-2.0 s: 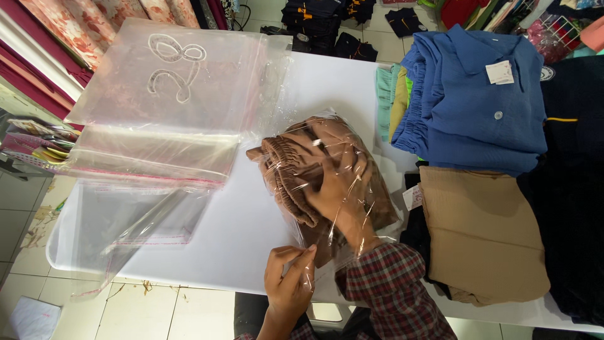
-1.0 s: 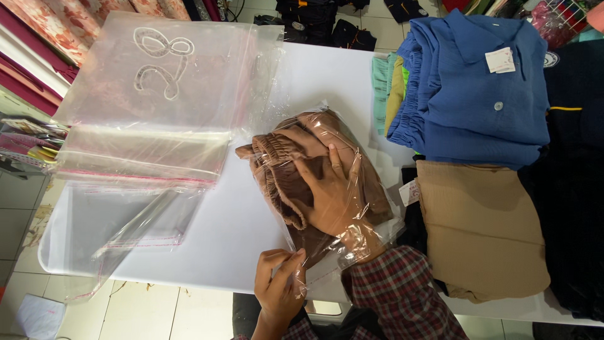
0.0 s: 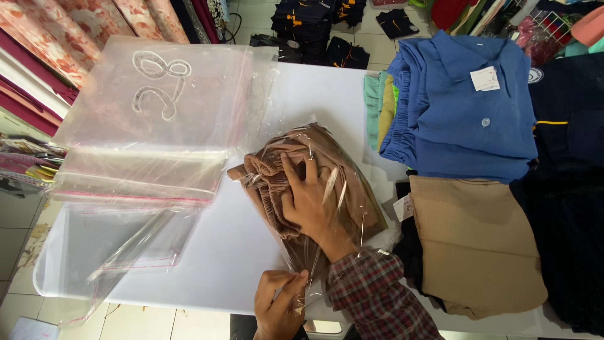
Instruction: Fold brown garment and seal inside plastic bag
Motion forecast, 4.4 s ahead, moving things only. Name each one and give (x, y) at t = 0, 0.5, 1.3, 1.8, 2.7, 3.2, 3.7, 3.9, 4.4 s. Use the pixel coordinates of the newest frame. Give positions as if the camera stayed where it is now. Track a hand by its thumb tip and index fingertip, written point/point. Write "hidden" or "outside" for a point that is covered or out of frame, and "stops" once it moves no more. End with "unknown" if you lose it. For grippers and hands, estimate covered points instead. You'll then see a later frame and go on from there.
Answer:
brown garment: (310, 191) (305, 187) (304, 194) (305, 192) (305, 187) (303, 196) (303, 194) (303, 192) (302, 181)
clear plastic bag: (314, 200) (311, 197) (308, 204) (310, 203) (308, 201) (307, 210) (303, 202) (305, 201) (302, 190)
left hand: (299, 280)/(306, 277) (297, 275)/(300, 271) (286, 283)/(288, 279) (292, 294)/(300, 288) (277, 305)/(290, 304) (230, 253)/(239, 243) (249, 158)/(247, 163) (247, 156)/(249, 154) (241, 152)/(242, 144)
right hand: (289, 196)/(284, 158) (290, 207)/(286, 180) (295, 279)/(289, 223) (297, 266)/(293, 216) (288, 264)/(302, 207) (309, 317)/(310, 250) (325, 154)/(336, 156) (331, 157)/(338, 156) (341, 164)/(352, 144)

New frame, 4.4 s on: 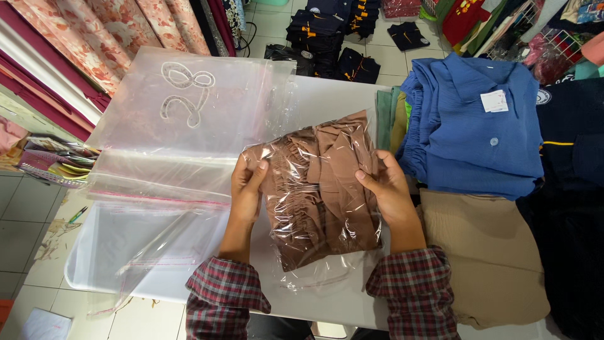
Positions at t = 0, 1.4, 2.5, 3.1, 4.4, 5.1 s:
brown garment: (319, 192) (308, 182) (301, 201) (315, 244) (327, 246) (323, 246)
clear plastic bag: (319, 200) (307, 152) (282, 151) (252, 135) (258, 138) (258, 138)
left hand: (264, 162)/(265, 156) (238, 111)/(242, 109) (228, 130)/(233, 131) (198, 128)/(194, 135) (292, 267)/(242, 244) (307, 255)/(274, 233)
right hand: (356, 177)/(367, 158) (351, 92)/(342, 95) (325, 231)/(338, 215) (336, 257)/(381, 222) (390, 240)/(406, 204) (369, 222)/(361, 187)

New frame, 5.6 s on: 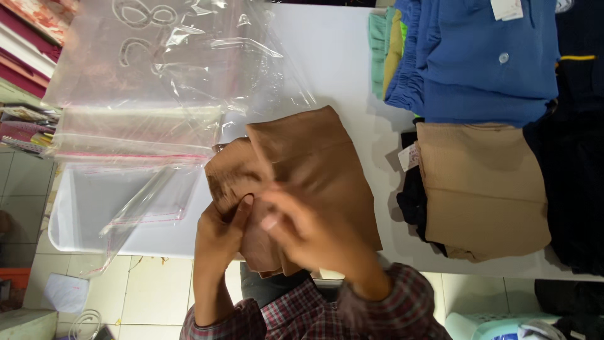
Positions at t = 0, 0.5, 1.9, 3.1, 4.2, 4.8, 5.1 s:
brown garment: (297, 189) (299, 188) (292, 244) (289, 224) (280, 221) (287, 198) (282, 208)
left hand: (250, 201)/(251, 204) (291, 190)/(244, 194) (276, 264)/(258, 238) (267, 241)/(257, 214) (288, 289)/(273, 223) (204, 221)/(248, 191) (210, 223)/(254, 185)
right hand: (270, 218)/(266, 198) (326, 161)/(357, 141) (305, 241)/(331, 187) (346, 193)/(319, 182) (209, 242)/(288, 182) (259, 211)/(300, 176) (236, 240)/(290, 173)

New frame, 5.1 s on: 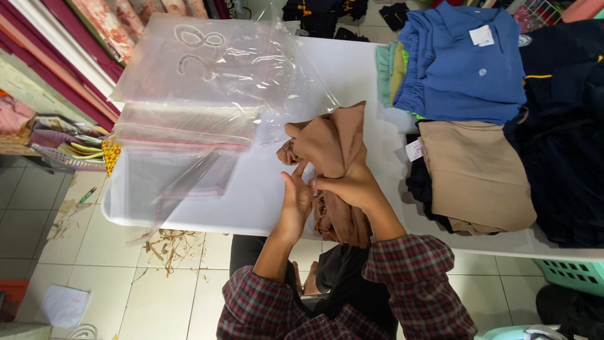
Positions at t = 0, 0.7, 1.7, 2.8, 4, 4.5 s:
brown garment: (335, 168) (338, 160) (318, 165) (317, 147) (315, 138) (322, 142)
clear plastic bag: (274, 74) (274, 74) (282, 68) (277, 78) (305, 88) (311, 90)
left hand: (281, 176)/(306, 159) (289, 172)/(298, 172) (280, 111)/(285, 106) (300, 127)/(310, 125) (313, 140)/(341, 135) (297, 147)/(301, 129)
right hand: (304, 186)/(338, 147) (331, 186)/(354, 144) (341, 192)/(330, 134) (338, 169)/(328, 117) (308, 157)/(331, 121) (311, 150)/(324, 127)

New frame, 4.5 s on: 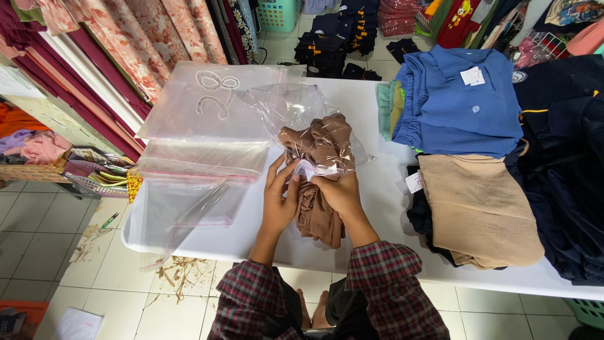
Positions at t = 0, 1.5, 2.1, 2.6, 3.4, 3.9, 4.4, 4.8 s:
brown garment: (321, 175) (331, 168) (333, 166) (341, 170) (341, 171) (343, 177) stops
clear plastic bag: (307, 130) (327, 151) (336, 168) (346, 174) (348, 173) (348, 177) (345, 176) (340, 178)
left hand: (295, 181)/(298, 165) (326, 220)/(314, 193) (310, 228)/(300, 206) (331, 230)/(316, 214) (351, 241)/(321, 208) (318, 223)/(323, 217) stops
right hand: (310, 182)/(322, 161) (327, 172)/(333, 145) (324, 168)/(331, 151) (332, 168)/(337, 131) (326, 177)/(360, 132) (351, 175)/(350, 156) (324, 187)/(350, 158) (304, 188)/(308, 160)

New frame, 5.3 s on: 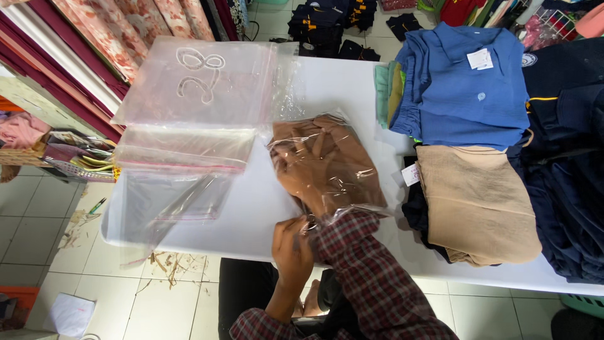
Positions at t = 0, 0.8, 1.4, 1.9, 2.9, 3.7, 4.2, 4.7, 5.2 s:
brown garment: (328, 168) (328, 173) (331, 173) (326, 160) (333, 181) (335, 172) (328, 176) stops
clear plastic bag: (328, 170) (332, 174) (333, 176) (329, 167) (333, 184) (335, 176) (328, 176) (328, 169) (326, 170)
left hand: (298, 236)/(306, 224) (296, 237)/(300, 230) (289, 166)/(264, 165) (297, 157)/(277, 147) (297, 149)/(281, 141) (321, 152)/(288, 132) (295, 150)/(295, 139) (304, 130)/(302, 121) (286, 132)/(277, 120)
right hand: (279, 164)/(277, 156) (293, 164)/(317, 131) (305, 181)/(324, 145) (317, 146)/(324, 119) (311, 259)/(308, 224) (374, 143)/(370, 135) (355, 136)/(365, 133) (360, 125)/(360, 126) (363, 113)/(367, 123)

